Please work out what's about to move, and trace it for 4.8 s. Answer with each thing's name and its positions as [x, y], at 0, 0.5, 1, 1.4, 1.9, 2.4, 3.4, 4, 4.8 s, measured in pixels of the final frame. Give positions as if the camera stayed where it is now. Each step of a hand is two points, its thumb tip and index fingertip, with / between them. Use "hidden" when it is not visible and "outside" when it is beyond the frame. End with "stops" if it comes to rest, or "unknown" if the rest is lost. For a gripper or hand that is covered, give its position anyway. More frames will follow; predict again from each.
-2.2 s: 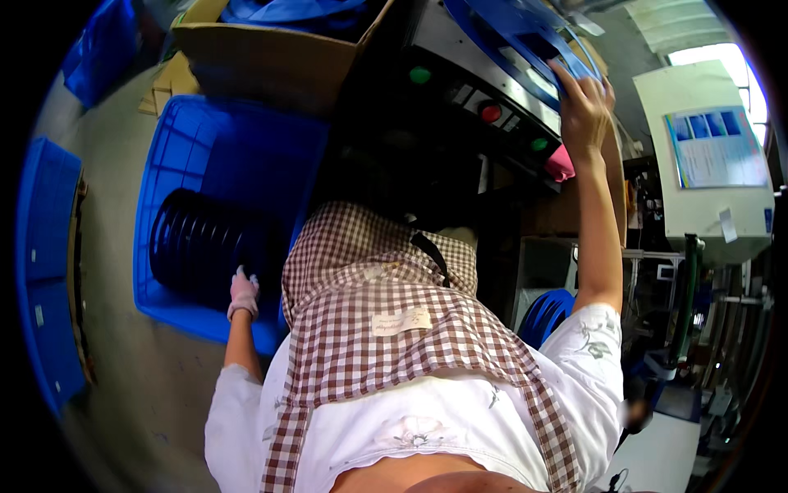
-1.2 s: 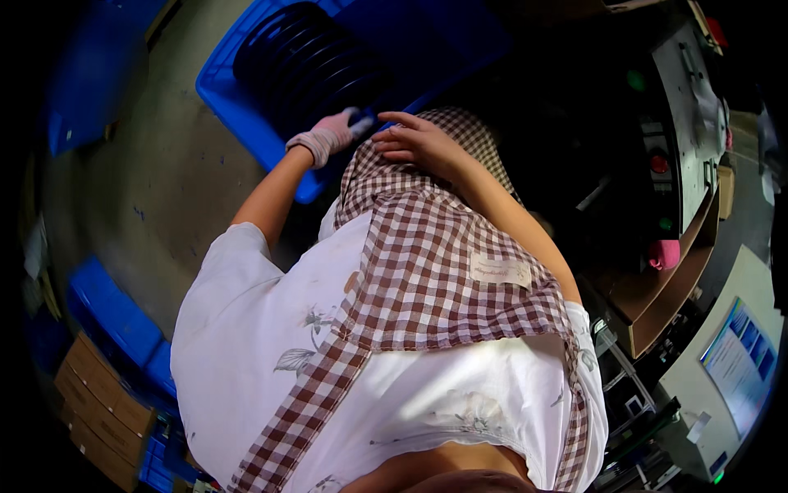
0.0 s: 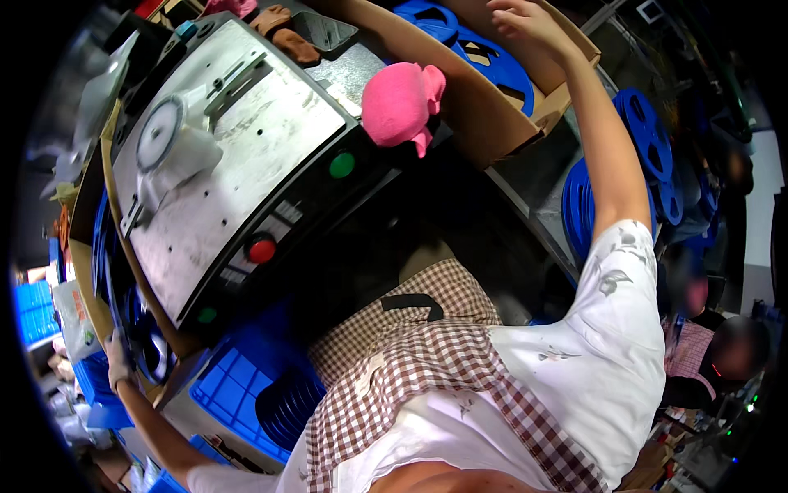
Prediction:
blue plastic reel half: [129, 323] [151, 466] [185, 473] [234, 384] [256, 397] [264, 292] [285, 326] [278, 325] [212, 131]
blue plastic reel half: [490, 71] [470, 53] [483, 32] [453, 263] [314, 401] [333, 355] [317, 334] [306, 317] [185, 118]
left hand: [120, 328]/[126, 330] [122, 402]/[119, 393] [190, 453]/[173, 432] [264, 404]/[243, 351] [308, 394]/[263, 366] [317, 313]/[304, 287] [320, 349]/[231, 339] [312, 370]/[251, 322] [140, 210]/[136, 188]
right hand: [495, 14]/[488, 7] [445, 83]/[458, 76] [503, 34]/[510, 32] [423, 281]/[374, 206] [328, 382]/[274, 337] [326, 363]/[274, 311] [316, 358]/[267, 298] [310, 346]/[258, 291] [190, 94]/[176, 59]

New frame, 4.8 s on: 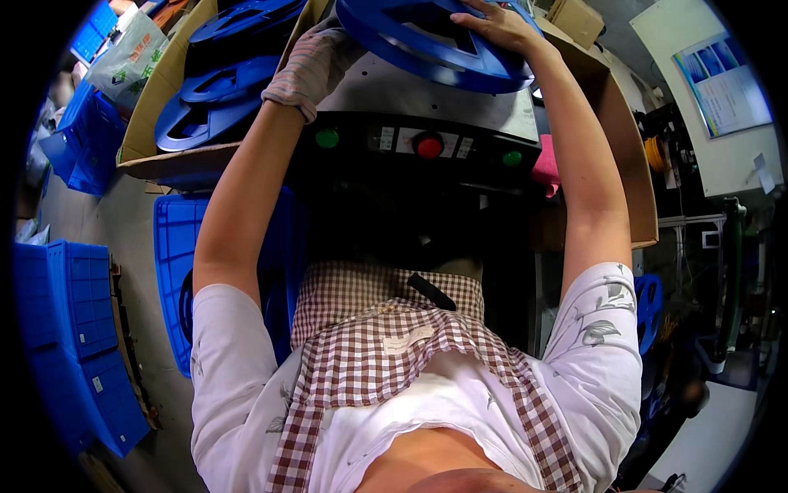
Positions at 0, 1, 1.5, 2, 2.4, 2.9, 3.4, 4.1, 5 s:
blue plastic reel half: [431, 49] [431, 55] [431, 55] [431, 55] [431, 55] [431, 55] [442, 51] [170, 409] [284, 341]
blue plastic reel half: [437, 25] [441, 23] [441, 23] [441, 23] [441, 23] [441, 23] [456, 23] [166, 418] [295, 341]
blue plastic reel half: [566, 130] [566, 130] [566, 130] [560, 133] [559, 164] [655, 177] [654, 282] [644, 318] [631, 250]
left hand: [341, 25]/[350, 14] [300, 142]/[281, 115] [316, 232]/[317, 210] [319, 252]/[325, 236] [336, 238]/[346, 219] [449, 222]/[481, 207] [403, 52]/[419, 26] [101, 347]/[87, 295] [238, 309]/[235, 298]
right hand: [455, 19]/outside [504, 153]/[536, 111] [582, 139]/[588, 132] [540, 135]/[559, 126] [558, 159]/[573, 155] [647, 207]/[675, 199] [628, 294]/[628, 273] [622, 314]/[611, 289] [623, 277]/[598, 240]

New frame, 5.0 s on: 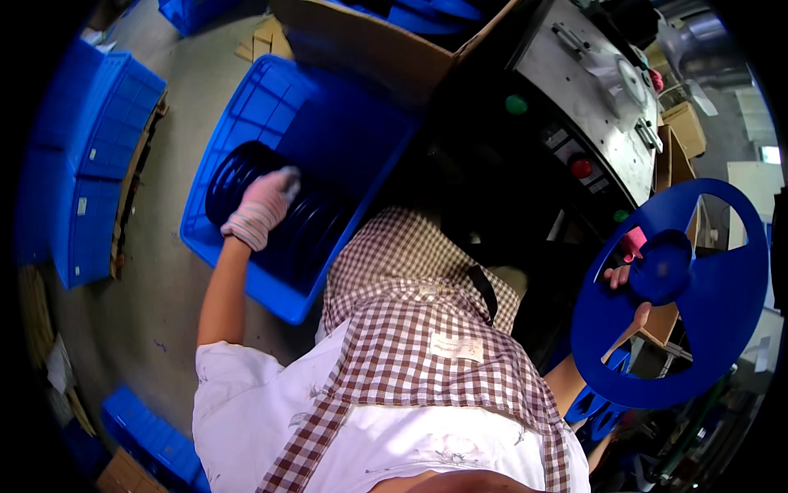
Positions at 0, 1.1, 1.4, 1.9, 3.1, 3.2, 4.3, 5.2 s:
blue plastic reel half: [665, 281] [640, 221] [625, 316] [565, 229] [589, 252] [588, 251] [618, 264] [676, 234]
blue plastic reel half: [431, 12] [566, 108] [602, 238] [476, 165] [511, 211] [509, 210] [560, 228] [640, 235]
left hand: [296, 188]/[299, 178] [481, 164]/[524, 126] [552, 378]/[602, 323] [512, 229]/[515, 177] [527, 212]/[529, 162] [524, 210]/[528, 162] [554, 213]/[564, 193] [586, 162]/[604, 148]
right hand: [652, 303]/[640, 264] [588, 238]/[564, 191] [571, 283]/[541, 240] [558, 262]/[595, 197] [579, 224]/[586, 183] [578, 224]/[586, 182] [576, 235]/[586, 188] [669, 282]/[691, 201]

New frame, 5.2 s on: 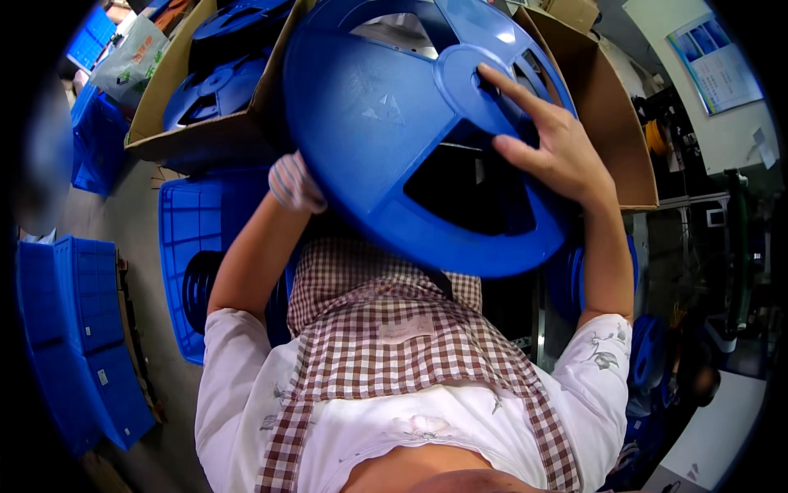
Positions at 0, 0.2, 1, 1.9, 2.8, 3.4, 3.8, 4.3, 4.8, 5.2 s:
blue plastic reel half: [443, 111] [449, 21] outside [516, 62] [516, 62] [516, 62] [516, 62] [396, 20] [111, 306] [216, 314]
blue plastic reel half: [425, 136] [443, 46] [439, 26] [502, 79] [502, 79] [502, 79] [502, 79] [402, 36] [125, 318] [204, 311]
blue plastic reel half: [597, 271] [597, 271] [597, 271] [597, 271] [637, 274] [654, 308] [588, 264] [593, 269] [597, 272] [649, 264]
left hand: [372, 118]/[388, 97] [350, 35]/[362, 21] [301, 71]/[289, 42] [320, 202]/[325, 178] [397, 224]/[407, 212] [418, 246]/[428, 235] [411, 259]/[420, 251] [347, 17]/[364, 2] [87, 268]/[86, 235] [164, 340]/[157, 321]
right hand: [499, 148]/[488, 74] [475, 28]/outside [530, 7]/outside [569, 240]/[582, 236] [663, 346]/[666, 329] [650, 310]/[650, 298] [542, 259]/[564, 255] [585, 272]/[606, 279] [595, 275]/[616, 280] [648, 262]/[665, 267]

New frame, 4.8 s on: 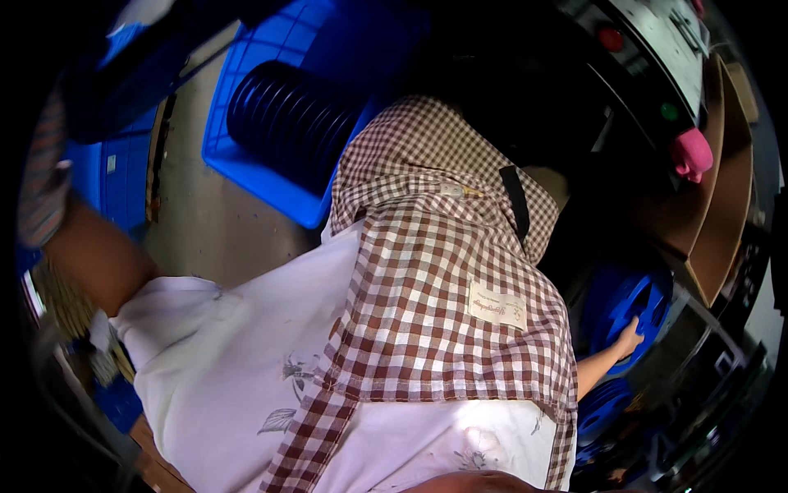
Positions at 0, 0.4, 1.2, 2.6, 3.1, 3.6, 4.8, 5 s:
blue plastic reel half: [154, 49] [289, 106] [267, 118] [388, 156] [369, 155] [325, 213] hidden hidden
blue plastic reel half: [166, 68] [276, 98] [257, 109] [371, 151] [355, 150] [312, 209] hidden hidden
blue plastic reel half: [638, 314] [674, 353] [723, 181] [413, 94] [569, 49] [714, 224] [585, 25] [499, 8]
blue plastic reel half: hidden hidden hidden hidden hidden outside outside [379, 3]
left hand: [148, 15]/outside [213, 117]/[215, 96] [232, 141]/[233, 89] [344, 184]/[356, 167] [351, 136]/[351, 132] outside [365, 5]/outside [456, 13]/outside
right hand: [635, 315]/[642, 336] [675, 351]/[679, 370] [719, 187]/[702, 140] [385, 93]/[379, 109] [607, 79]/[528, 71] [713, 277]/[694, 229] [557, 24]/outside [525, 13]/outside

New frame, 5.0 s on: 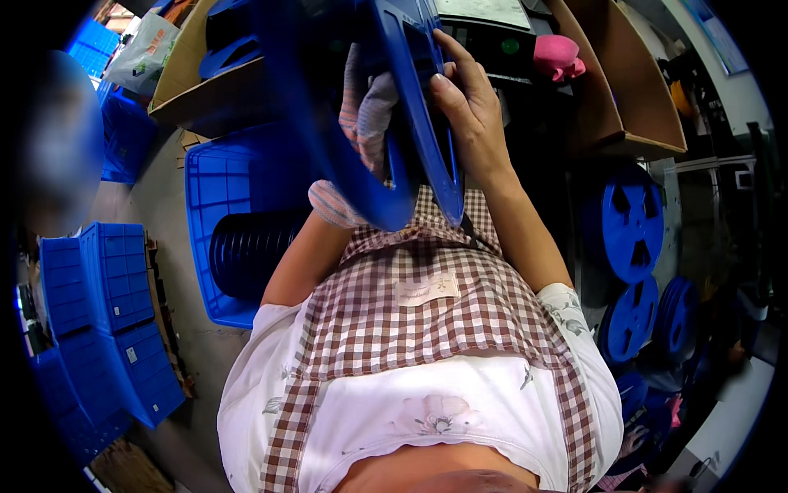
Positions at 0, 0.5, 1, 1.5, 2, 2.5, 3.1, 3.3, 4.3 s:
blue plastic reel half: [419, 80] [487, 72] [503, 66] [477, 63] outside outside outside outside outside
blue plastic reel half: [332, 86] [398, 77] [433, 74] [404, 80] outside outside outside outside outside
left hand: [384, 94]/[359, 47] [417, 87]/[399, 46] [426, 83]/[410, 26] [416, 76]/[436, 36] [375, 7]/outside outside [306, 46]/[278, 20] [322, 47]/[277, 22] [317, 61]/[297, 37]
right hand: [433, 83]/[437, 42] [450, 66]/[447, 32] [454, 75]/[463, 33] [453, 71]/[473, 22] outside outside [576, 10]/outside outside [532, 55]/[564, 22]

